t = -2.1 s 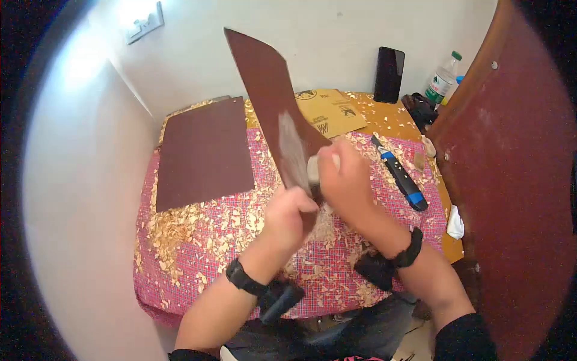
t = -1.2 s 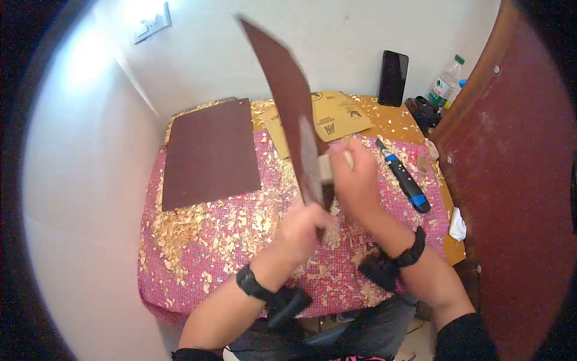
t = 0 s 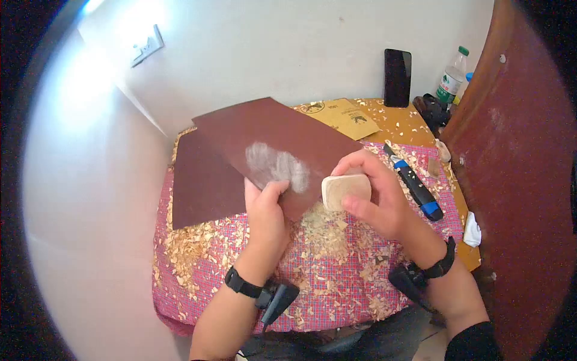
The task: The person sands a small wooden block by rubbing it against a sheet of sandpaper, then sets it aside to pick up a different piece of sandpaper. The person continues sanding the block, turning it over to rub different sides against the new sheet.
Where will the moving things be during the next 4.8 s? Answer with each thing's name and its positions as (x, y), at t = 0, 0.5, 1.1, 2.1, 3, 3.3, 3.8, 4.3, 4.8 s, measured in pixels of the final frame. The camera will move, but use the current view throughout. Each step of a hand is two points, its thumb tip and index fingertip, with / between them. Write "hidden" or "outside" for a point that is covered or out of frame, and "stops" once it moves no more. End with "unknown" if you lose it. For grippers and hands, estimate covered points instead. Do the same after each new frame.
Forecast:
small pale wooden block: (345, 192) (361, 200) (361, 209) (323, 183) (339, 214) (334, 181) (331, 176) (331, 177) (329, 181)
left hand: (282, 180)/(272, 155) (348, 225)/(333, 172) (353, 240)/(344, 198) (340, 210)/(301, 168) (348, 251)/(339, 194) (334, 208)/(321, 159) (323, 201)/(315, 152) (320, 197)/(313, 159) (308, 189)/(311, 160)
right hand: (342, 200)/(338, 176) (372, 218)/(342, 172) (388, 216)/(338, 180) (346, 163)/(333, 166) (345, 190)/(330, 189) (348, 174)/(339, 155) (342, 194)/(333, 140) (339, 196)/(334, 150) (332, 206)/(332, 153)

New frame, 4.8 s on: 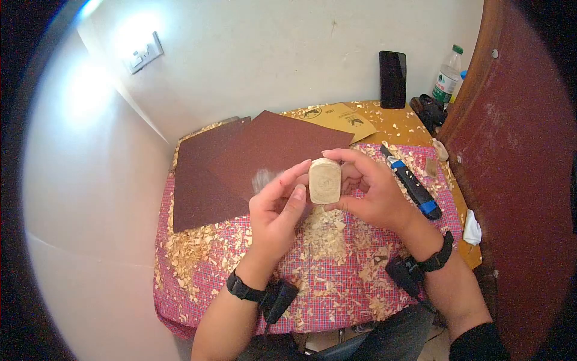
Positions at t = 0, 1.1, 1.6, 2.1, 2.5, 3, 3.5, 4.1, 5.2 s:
small pale wooden block: (325, 181) (331, 185) (336, 184) (350, 165) (415, 131) (416, 138) (416, 139) (377, 181) (317, 211)
reddish-brown sandpaper sheet with dust marks: (277, 157) (277, 157) (277, 157) (277, 157) (277, 157) (277, 157) (285, 183) (263, 189) (306, 216)
left hand: (304, 189)/(306, 161) (329, 201)/(317, 165) (325, 204)/(318, 170) (290, 174)/(297, 177) (312, 164)/(313, 171) (237, 272)/(237, 275) (262, 227)/(245, 239) (209, 227)/(218, 203) (225, 213)/(286, 209)
right hand: (328, 206)/(327, 153) (326, 208)/(321, 160) (328, 218)/(318, 160) (342, 196)/(336, 151) (404, 136)/(410, 131) (413, 146)/(414, 142) (403, 146)/(412, 133) (361, 187)/(371, 168) (305, 227)/(317, 185)

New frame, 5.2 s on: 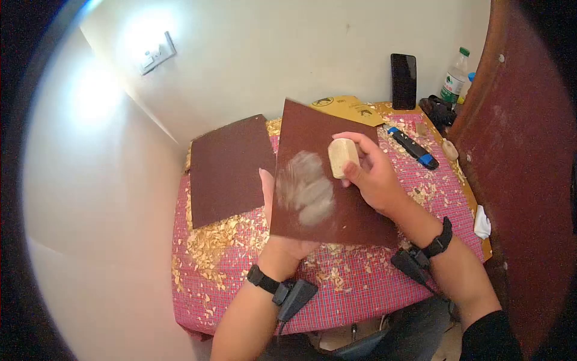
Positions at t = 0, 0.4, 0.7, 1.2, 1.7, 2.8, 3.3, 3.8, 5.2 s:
small pale wooden block: (343, 158) (347, 165) (349, 161) (345, 162) (339, 176) (341, 170) (330, 189) (332, 188) (329, 174)
reddish-brown sandpaper sheet with dust marks: (326, 180) (335, 178) (345, 182) (343, 173) (342, 172) (356, 180) (356, 181) (356, 180) (349, 171)
left hand: (262, 173)/(316, 162) (288, 183)/(325, 169) (317, 191)/(342, 184) (320, 197)/(343, 187) (311, 176)/(332, 175) (323, 175)/(335, 173) (306, 174)/(329, 180) (305, 168)/(325, 180) (305, 174)/(315, 197)
right hand: (338, 168)/(338, 141) (338, 163)/(347, 144) (346, 155)/(355, 140) (344, 155)/(351, 148) (336, 179)/(338, 157) (334, 164)/(342, 151) (330, 170)/(339, 167) (336, 165)/(344, 164) (335, 154)/(346, 153)

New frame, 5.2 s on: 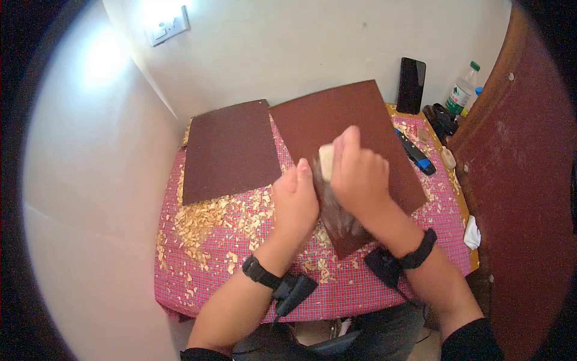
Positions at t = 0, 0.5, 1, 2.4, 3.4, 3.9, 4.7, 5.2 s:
small pale wooden block: (328, 162) (322, 181) (352, 149) (333, 159) (341, 150) (333, 168) (334, 170) (350, 153)
reddish-brown sandpaper sheet with dust marks: (347, 164) (345, 173) (358, 187) (359, 179) (367, 182) (365, 176) (359, 180) (366, 181)
left hand: (303, 160)/(311, 185) (298, 157)/(305, 181) (318, 168)/(320, 192) (320, 167)/(331, 155) (323, 172)/(333, 166) (319, 174)/(325, 169) (323, 171)/(326, 166) (329, 180)/(334, 162)
right hand: (336, 143)/(347, 144) (329, 166)/(339, 163) (362, 132)/(367, 134) (337, 142)/(347, 145) (344, 138)/(353, 141) (338, 147)/(348, 155) (343, 148)/(351, 155) (357, 133)/(363, 141)

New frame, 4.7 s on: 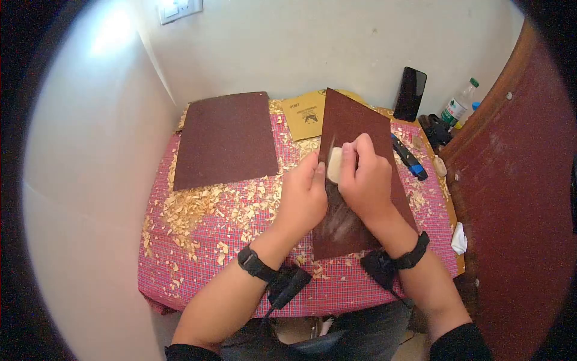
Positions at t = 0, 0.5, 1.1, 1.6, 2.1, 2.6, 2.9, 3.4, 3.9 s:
small pale wooden block: (336, 165) (353, 150) (352, 154) (353, 148) (343, 169) (345, 163) (340, 170) (390, 147) (353, 161)
reddish-brown sandpaper sheet with dust marks: (359, 178) (366, 179) (370, 185) (374, 183) (372, 182) (373, 189) (372, 187) (359, 173) (363, 176)
left hand: (325, 165)/(327, 161) (331, 175)/(336, 158) (330, 186)/(339, 145) (337, 184)/(346, 153) (330, 177)/(334, 149) (332, 181)/(331, 154) (330, 178)/(328, 148) (309, 163)/(306, 118) (348, 179)/(331, 145)
right hand: (347, 144)/(354, 152) (362, 131)/(366, 140) (364, 134)/(368, 143) (364, 128)/(369, 135) (352, 149)/(358, 156) (358, 142)/(364, 149) (354, 144)/(360, 150) (410, 124)/(386, 120) (372, 140)/(343, 140)

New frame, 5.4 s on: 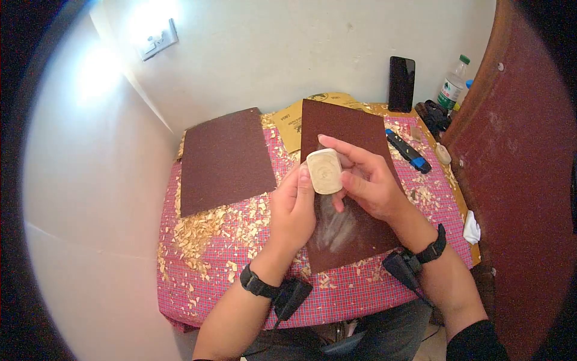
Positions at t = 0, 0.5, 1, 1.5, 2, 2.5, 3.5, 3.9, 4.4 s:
small pale wooden block: (325, 171) (333, 164) (340, 166) (340, 161) (336, 166) (338, 164) (336, 169) (338, 156) (330, 172)
reddish-brown sandpaper sheet with dust marks: (349, 185) (349, 185) (349, 185) (349, 185) (349, 185) (349, 185) (354, 195) stops
left hand: (304, 170)/(323, 163) (304, 168)/(320, 155) (319, 174)/(322, 156) (306, 169)/(309, 153) (318, 177)/(316, 155) (314, 179)/(311, 150) (331, 206)/(322, 152) (338, 212)/(332, 156) (333, 218)/(324, 152)
right hand: (339, 175)/(322, 137) (344, 176)/(331, 131) (334, 177)/(333, 135) (335, 176)/(346, 119) (334, 180)/(334, 139) (333, 179)/(336, 141) (334, 159)/(340, 149) (340, 140)/(347, 134) (333, 154)/(338, 150)

